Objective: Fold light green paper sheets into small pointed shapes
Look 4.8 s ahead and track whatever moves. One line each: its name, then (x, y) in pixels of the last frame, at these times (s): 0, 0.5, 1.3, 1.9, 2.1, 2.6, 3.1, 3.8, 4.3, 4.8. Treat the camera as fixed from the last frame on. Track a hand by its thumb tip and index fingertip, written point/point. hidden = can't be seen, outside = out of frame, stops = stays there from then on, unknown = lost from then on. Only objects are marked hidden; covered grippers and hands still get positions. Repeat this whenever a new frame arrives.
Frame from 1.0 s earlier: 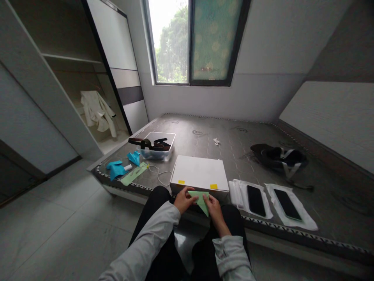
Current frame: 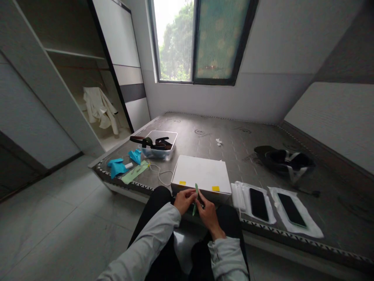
right hand: (196, 199)/(197, 188) (194, 198)/(191, 189) (198, 200)/(195, 191) (203, 199)/(200, 191) (203, 198)/(200, 192) (202, 198)/(199, 189) (206, 200)/(201, 192) (205, 197)/(201, 197) (202, 202)/(202, 190) (205, 194)/(203, 192)

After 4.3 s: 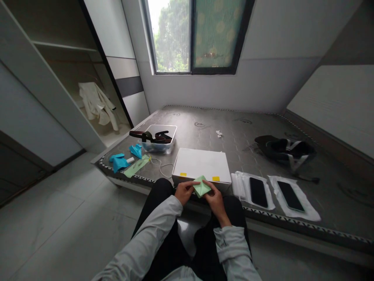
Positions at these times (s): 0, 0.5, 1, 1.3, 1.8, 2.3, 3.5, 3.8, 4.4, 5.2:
left hand: (197, 185)/(199, 182) (197, 183)/(196, 179) (197, 185)/(197, 184) (199, 191)/(205, 186) (202, 191)/(203, 190) (202, 188)/(201, 190) (200, 185)/(200, 186) (200, 186)/(199, 182) (197, 187)/(199, 183) (198, 190)/(201, 186)
right hand: (202, 191)/(203, 180) (205, 184)/(203, 182) (199, 191)/(198, 183) (205, 187)/(203, 182) (209, 187)/(208, 181) (208, 187)/(207, 183) (199, 192)/(198, 183) (199, 192)/(197, 182) (198, 191)/(198, 181) (202, 189)/(200, 184)

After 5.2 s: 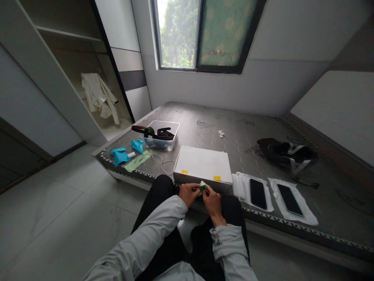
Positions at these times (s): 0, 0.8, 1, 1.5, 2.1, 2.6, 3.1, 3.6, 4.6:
left hand: (200, 189)/(203, 185) (196, 187)/(199, 186) (197, 186)/(200, 184) (201, 182)/(200, 183) (192, 174)/(191, 177) (199, 183)/(200, 185) (199, 183)/(200, 185) (197, 180)/(196, 181) (193, 177)/(192, 178)
right hand: (203, 188)/(201, 182) (206, 186)/(202, 185) (204, 186)/(204, 183) (205, 186)/(204, 187) (215, 183)/(217, 181) (208, 185)/(207, 184) (207, 185)/(206, 185) (206, 185)/(205, 184) (206, 185)/(212, 176)

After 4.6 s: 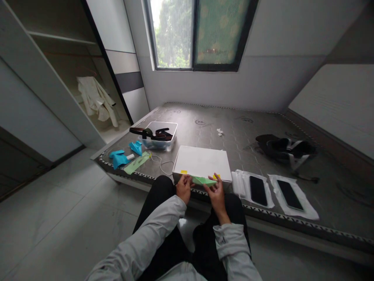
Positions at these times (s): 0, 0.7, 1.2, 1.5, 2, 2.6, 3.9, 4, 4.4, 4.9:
light green folding paper sheet: (203, 181) (202, 184) (204, 184) (203, 183) (209, 178) (216, 168) (216, 168) (217, 168) (209, 168) (206, 167)
left hand: (192, 176)/(191, 177) (202, 184)/(200, 184) (200, 180)/(198, 181) (195, 177)/(195, 178) (188, 174)/(192, 179) (193, 179)/(195, 184) (195, 202)/(195, 204) stops
right hand: (205, 184)/(211, 174) (205, 184)/(203, 185) (214, 181)/(210, 188) (214, 181)/(213, 184) (222, 181)/(219, 183) (223, 175)/(224, 176) (223, 175)/(222, 174) (225, 172)/(225, 171) (216, 168)/(217, 169) (206, 167)/(207, 171)

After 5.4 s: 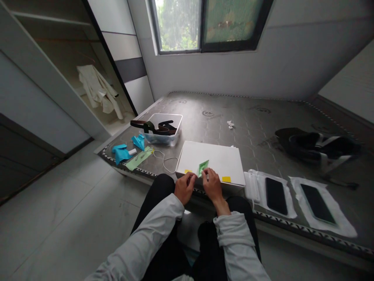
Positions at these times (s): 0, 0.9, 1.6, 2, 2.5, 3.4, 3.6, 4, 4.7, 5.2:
light green folding paper sheet: (203, 168) (198, 181) (204, 186) (205, 187) (211, 180) (198, 181) (197, 181) (196, 180) (197, 174) (202, 171)
left hand: (195, 176)/(198, 178) (193, 179)/(192, 175) (195, 178)/(196, 177) (200, 183)/(203, 182) (196, 175)/(195, 181) (187, 173)/(189, 179) (187, 172)/(189, 179) (181, 170)/(183, 171) (196, 178)/(197, 177) (190, 178)/(191, 173)
right hand: (203, 172)/(202, 174) (211, 179)/(209, 180) (215, 180)/(214, 181) (215, 180)/(213, 181) (225, 179)/(224, 178) (204, 185)/(203, 179) (200, 185)/(200, 181) (203, 183)/(202, 183) (203, 182)/(203, 175) (203, 182)/(206, 174)

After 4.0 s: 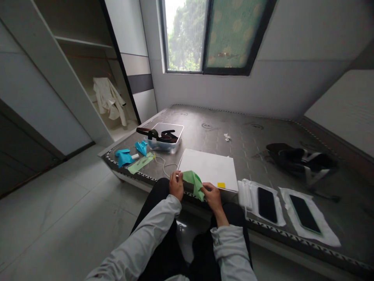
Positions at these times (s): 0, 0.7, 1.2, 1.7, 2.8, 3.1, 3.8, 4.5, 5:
light green folding paper sheet: (194, 183) (195, 178) (200, 175) (199, 174) (202, 183) (204, 186) (205, 183) (206, 185) (208, 194)
left hand: (181, 172)/(183, 174) (194, 181)/(195, 181) (189, 180)/(190, 177) (187, 177)/(190, 175) (181, 178)/(181, 178) (188, 181)/(189, 184) (190, 179)/(191, 178) (191, 179)/(194, 179) (200, 197)/(199, 189)
right hand: (200, 186)/(199, 186) (200, 185)/(201, 180) (200, 185)/(203, 179) (202, 186)/(205, 177) (215, 183)/(214, 184) (216, 185)/(214, 185) (221, 186)/(220, 183) (210, 187)/(208, 185) (218, 184)/(217, 183)

